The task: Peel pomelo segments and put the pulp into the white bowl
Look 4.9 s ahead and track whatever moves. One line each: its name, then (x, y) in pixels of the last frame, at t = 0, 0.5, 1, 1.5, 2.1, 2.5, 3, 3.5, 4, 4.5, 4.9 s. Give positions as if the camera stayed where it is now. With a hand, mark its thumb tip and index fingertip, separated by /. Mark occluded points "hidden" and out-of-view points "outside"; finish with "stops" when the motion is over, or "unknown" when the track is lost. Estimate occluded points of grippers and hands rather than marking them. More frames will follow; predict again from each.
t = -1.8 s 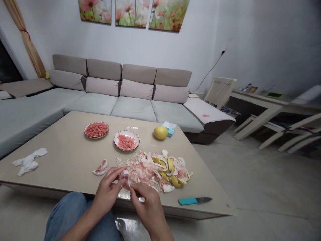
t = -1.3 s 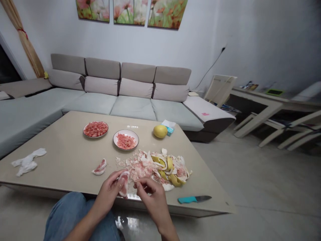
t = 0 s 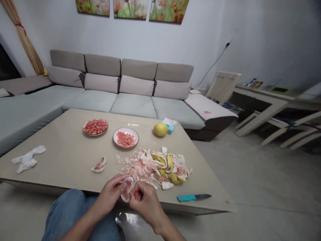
pink pomelo segment with white membrane: (126, 189) (118, 175) (117, 175) (122, 180) (122, 181) (122, 182) (121, 180) (119, 181) (120, 182) (117, 184) (117, 183)
left hand: (128, 183)/(132, 177) (117, 171)/(118, 165) (116, 170)/(117, 164) (122, 176)/(125, 169) (122, 178)/(125, 171) (119, 180)/(123, 175) (124, 180)/(128, 170) (125, 180)/(126, 175) (127, 181)/(127, 178) (120, 180)/(123, 179) (121, 181)/(124, 178)
right hand: (130, 193)/(132, 199) (133, 195)/(136, 199) (143, 174)/(140, 175) (127, 181)/(124, 185) (126, 182)/(126, 189) (128, 181)/(128, 184) (127, 180)/(129, 186) (128, 182)/(128, 189) (133, 180)/(131, 187) (131, 176)/(129, 180) (129, 176)/(127, 180)

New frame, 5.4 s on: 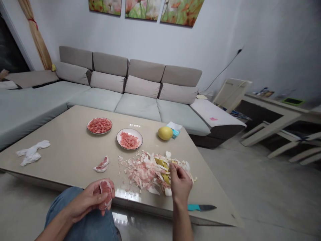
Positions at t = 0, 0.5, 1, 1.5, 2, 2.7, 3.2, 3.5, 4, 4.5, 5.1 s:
pink pomelo segment with white membrane: (106, 192) (111, 182) (117, 181) (122, 187) (122, 187) (120, 182) (118, 181) (122, 181) (127, 187) (128, 187) (126, 192)
left hand: (112, 192)/(116, 190) (113, 180)/(116, 173) (121, 184)/(120, 174) (121, 188)/(127, 181) (124, 189)/(124, 182) (120, 179)/(119, 174) (117, 176)/(120, 171) (121, 174)/(125, 172) (124, 180)/(132, 181) (129, 190)/(134, 182) (134, 200)/(133, 183)
right hand: (166, 164)/(164, 164) (149, 166)/(147, 162) (147, 167)/(144, 168) (135, 189)/(130, 186) (139, 188)/(137, 191) (151, 179)/(143, 174) (146, 176)/(140, 175) (132, 183)/(132, 169) (133, 186)/(131, 179) (135, 186)/(133, 180) (139, 179)/(134, 178)

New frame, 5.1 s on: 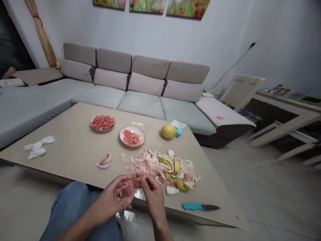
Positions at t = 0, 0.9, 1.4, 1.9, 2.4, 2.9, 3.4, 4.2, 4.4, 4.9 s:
pink pomelo segment with white membrane: (128, 189) (114, 187) (102, 165) (103, 155) stops
small chunk of pink pomelo pulp: (137, 181) (157, 174) (141, 181) (130, 182) (125, 174) (124, 180) (127, 184) (125, 180) (126, 182) (123, 182)
left hand: (135, 197)/(134, 180) (123, 183)/(121, 189) (108, 164)/(108, 162) (103, 154)/(104, 151) (123, 173)/(128, 169) (125, 175)/(128, 173) (129, 184)/(132, 182) (128, 181)/(128, 176) (128, 180)/(129, 176) (122, 176)/(128, 177)
right hand: (141, 176)/(136, 175) (159, 169)/(155, 177) (145, 175)/(143, 182) (134, 176)/(129, 183) (127, 176)/(125, 168) (128, 185)/(123, 181) (133, 183)/(134, 188) (132, 179)/(129, 183) (133, 178)/(131, 184) (135, 179)/(131, 185)

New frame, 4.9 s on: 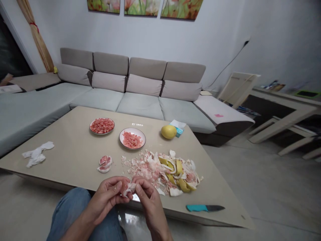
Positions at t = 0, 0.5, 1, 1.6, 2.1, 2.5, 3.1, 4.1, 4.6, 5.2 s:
small chunk of pink pomelo pulp: (125, 188) (123, 183) (121, 176) (124, 177) (118, 173) (119, 176) (123, 179) (123, 182) (126, 189) (126, 186)
left hand: (123, 182)/(129, 182) (122, 183)/(126, 177) (119, 175)/(124, 169) (126, 180)/(125, 171) (120, 175)/(120, 168) (122, 178)/(120, 170) (126, 181)/(123, 172) (127, 186)/(128, 175) (130, 192)/(131, 188) (127, 187)/(127, 182)
right hand: (137, 184)/(134, 190) (139, 187)/(136, 191) (146, 173)/(144, 168) (136, 174)/(134, 172) (135, 183)/(131, 186) (145, 174)/(143, 168) (133, 184)/(128, 183) (143, 176)/(143, 178) (134, 191)/(129, 189) (136, 188)/(132, 187)

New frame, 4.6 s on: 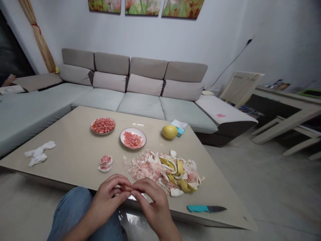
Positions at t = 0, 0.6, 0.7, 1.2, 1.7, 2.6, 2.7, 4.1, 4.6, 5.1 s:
small chunk of pink pomelo pulp: (126, 189) (126, 186) (126, 186) (126, 186) (123, 172) (120, 160) (120, 160) (124, 160) (120, 159) (123, 163)
left hand: (131, 192)/(131, 188) (127, 187)/(127, 182) (127, 187)/(127, 181) (125, 186)/(126, 182) (125, 170)/(126, 169) (124, 162)/(123, 159) (124, 163)/(123, 159) (122, 160)/(122, 157) (122, 160)/(124, 159) (123, 160)/(127, 164)
right hand: (134, 191)/(129, 189) (136, 187)/(133, 187) (137, 186)/(133, 185) (136, 183)/(134, 189) (137, 168)/(136, 171) (123, 161)/(123, 160) (123, 160)/(123, 160) (128, 160)/(128, 160) (137, 159)/(133, 160) (125, 164)/(126, 163)

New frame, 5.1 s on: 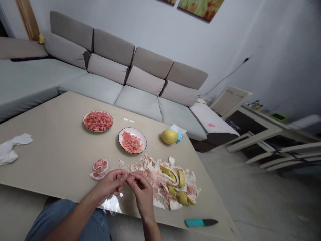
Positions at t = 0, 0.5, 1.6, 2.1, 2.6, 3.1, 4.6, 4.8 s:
small chunk of pink pomelo pulp: (126, 177) (127, 176) (126, 175) (124, 172) (120, 167) (122, 170) (125, 174) (125, 174)
left hand: (128, 174)/(130, 178) (130, 177)/(129, 174) (128, 174)/(128, 173) (125, 172)/(127, 170) (121, 166)/(122, 163) (123, 169)/(125, 170) (128, 174)/(128, 172) (129, 174)/(128, 172)
right hand: (129, 179)/(129, 176) (130, 180)/(131, 174) (130, 178)/(129, 177) (127, 174)/(126, 172) (137, 150)/(136, 146) (128, 167)/(126, 170) (129, 174)/(126, 174) (129, 174)/(127, 176)

